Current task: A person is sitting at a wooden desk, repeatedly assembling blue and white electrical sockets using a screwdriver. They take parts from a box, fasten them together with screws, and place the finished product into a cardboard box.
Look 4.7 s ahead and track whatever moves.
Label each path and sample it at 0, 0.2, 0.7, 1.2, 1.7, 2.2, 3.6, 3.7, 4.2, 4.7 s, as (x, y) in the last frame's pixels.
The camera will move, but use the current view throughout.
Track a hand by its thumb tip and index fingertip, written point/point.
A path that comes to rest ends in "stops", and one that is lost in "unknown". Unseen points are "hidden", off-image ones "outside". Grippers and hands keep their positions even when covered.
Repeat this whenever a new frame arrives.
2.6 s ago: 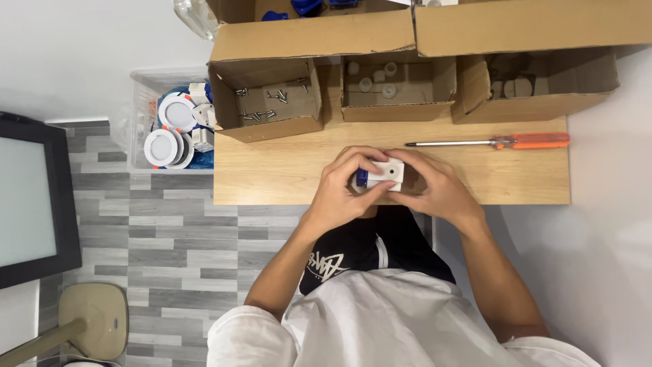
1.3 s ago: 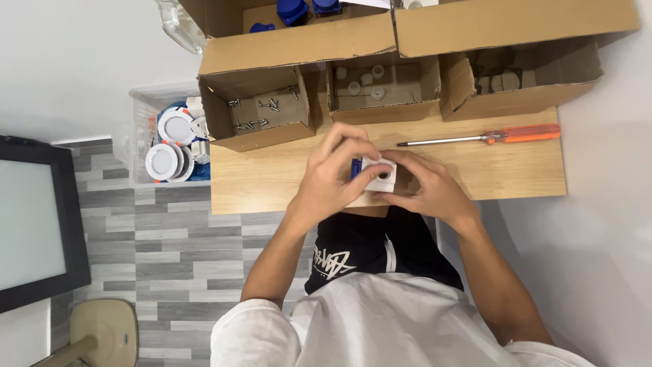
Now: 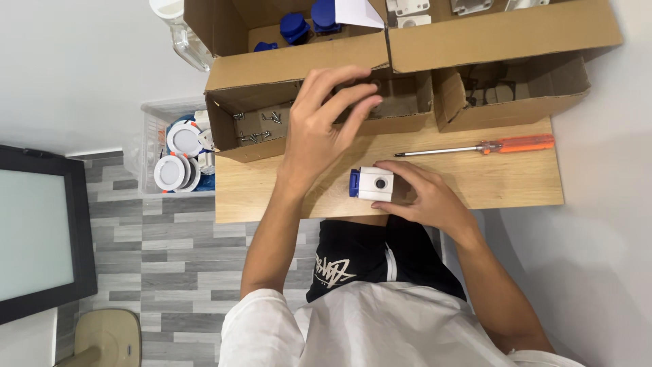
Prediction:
blue and white electrical socket: (372, 183) (372, 184) (370, 190) (354, 173) (362, 174) stops
orange-handled screwdriver: (482, 148) (482, 148) (478, 147) (476, 168) (477, 214) (469, 212) (462, 213) stops
left hand: (378, 99)/(374, 89) (372, 132)/(373, 127) (356, 200)/(370, 200) (343, 197)/(366, 162) (371, 190)/(365, 162) stops
right hand: (375, 206)/(377, 166) (376, 208)/(378, 165) (501, 158)/(498, 133) (498, 184)/(508, 171) (521, 226)/(517, 214) (513, 218)/(508, 210) (491, 230)/(490, 212) (489, 232)/(494, 217) (495, 217)/(490, 212) (512, 208)/(488, 211)

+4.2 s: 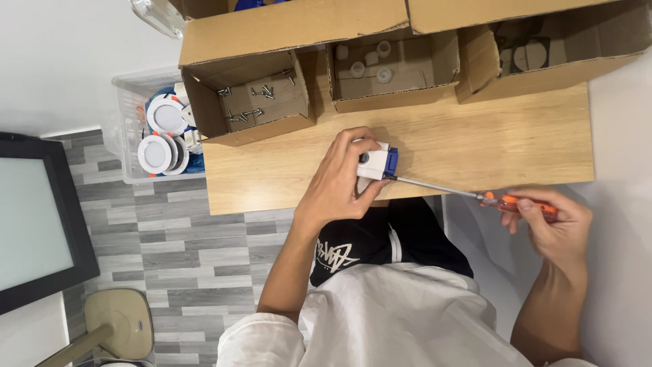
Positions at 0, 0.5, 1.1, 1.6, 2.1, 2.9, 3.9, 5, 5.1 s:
right hand: (520, 200)/(513, 193) (540, 190)/(511, 192) (536, 200)/(520, 183) (518, 211)/(531, 194) (524, 208)/(527, 196) (525, 215)/(534, 200) (523, 199)/(521, 192) (538, 201)/(518, 189) (526, 197)/(517, 192)

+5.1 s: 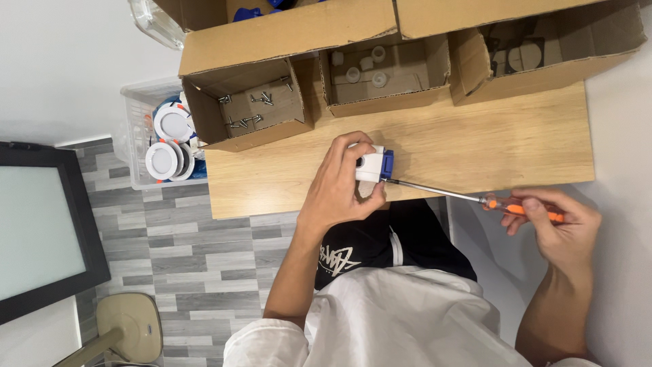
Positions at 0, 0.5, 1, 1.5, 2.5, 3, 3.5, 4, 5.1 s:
orange-handled screwdriver: (484, 201) (500, 202) (497, 192) (499, 181) (491, 190) (484, 190) (482, 191) stops
small metal screw: (387, 180) (389, 180) (325, 140) hidden hidden hidden hidden hidden hidden
left hand: (380, 183)/(371, 150) (392, 181)/(383, 152) (324, 148)/(317, 141) (312, 144)/(302, 127) (383, 183)/(374, 162) (388, 188)/(384, 155) stops
right hand: (527, 198)/(518, 194) (540, 213)/(538, 202) (543, 209)/(539, 193) (533, 205)/(541, 186) (548, 200)/(542, 190) (541, 195)/(528, 187) (516, 214)/(525, 202) (523, 202)/(527, 184) (522, 189)/(512, 196)

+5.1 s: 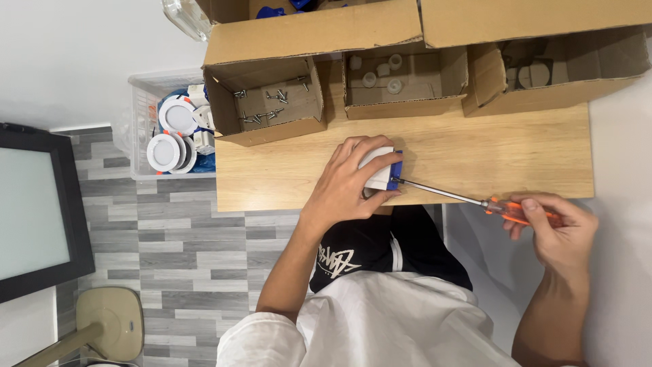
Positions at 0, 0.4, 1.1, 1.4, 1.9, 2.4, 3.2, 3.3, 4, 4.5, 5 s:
orange-handled screwdriver: (485, 204) (489, 197) (490, 201) (489, 203) (490, 204) (490, 203) (491, 201) (491, 202) (507, 204) (511, 202) (511, 192)
small metal screw: hidden hidden hidden (394, 180) (394, 180) (394, 180) (394, 181) (396, 181) (343, 144) (297, 112) hidden
left hand: (398, 189)/(399, 158) (399, 189)/(399, 158) (399, 189)/(400, 158) (399, 189)/(399, 158) (394, 181)/(400, 159) (392, 181)/(400, 158) (390, 181)/(399, 160) (391, 181)/(399, 159) (390, 180)/(393, 174) (303, 116)/(290, 115) (404, 184)/(389, 145)
right hand: (527, 200)/(516, 206) (521, 216)/(536, 200) (537, 208)/(526, 195) (527, 210)/(528, 204) (538, 201)/(529, 199) (543, 200)/(524, 198) (527, 208)/(527, 201) (527, 211)/(530, 205) (548, 222)/(553, 214) (552, 222)/(556, 212) (560, 213)/(564, 201)

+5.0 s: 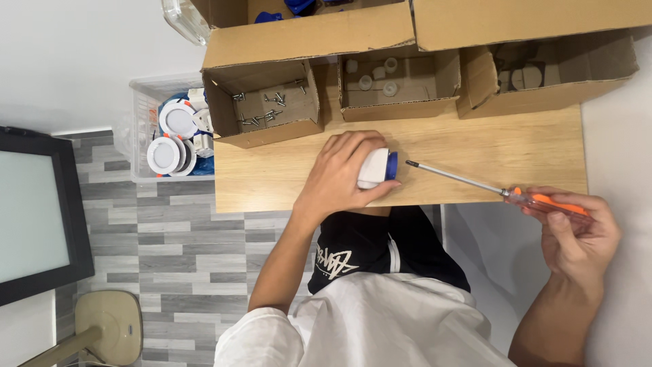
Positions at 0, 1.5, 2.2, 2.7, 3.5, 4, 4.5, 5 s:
orange-handled screwdriver: (505, 193) (494, 199) (488, 204) stops
left hand: (398, 184)/(384, 146) (395, 181)/(399, 167) (397, 183)/(403, 166) stops
right hand: (553, 213)/(557, 201) (558, 211)/(546, 201) (530, 211)/(521, 203) (521, 222)/(528, 204) (520, 221)/(539, 204) (526, 212)/(529, 200) (528, 202)/(523, 195) (544, 190)/(520, 198)

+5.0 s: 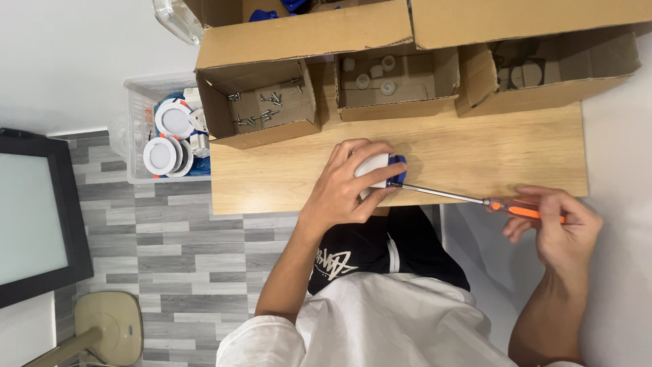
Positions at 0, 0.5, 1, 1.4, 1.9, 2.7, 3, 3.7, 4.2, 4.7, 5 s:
orange-handled screwdriver: (487, 202) (491, 197) (491, 199) (488, 201) (493, 198) (491, 201) (491, 201) (490, 199) (490, 198) (498, 200) (501, 199)
left hand: (395, 183)/(404, 169) (395, 183)/(404, 170) (392, 183)/(403, 169) (393, 182)/(403, 168) (394, 183)/(402, 169) (387, 184)/(403, 169) (387, 183)/(403, 169) (386, 184)/(402, 170) (388, 183)/(402, 171) (391, 182)/(401, 168) (397, 183)/(395, 179)
right hand: (544, 190)/(520, 197) (537, 214)/(544, 197) (536, 208)/(537, 195) (545, 193)/(523, 196) (534, 216)/(547, 200) (539, 211)/(528, 190) (535, 200)/(532, 194) (533, 197)/(531, 190) (542, 186)/(522, 190) (549, 204)/(540, 199) (554, 204)/(544, 200)

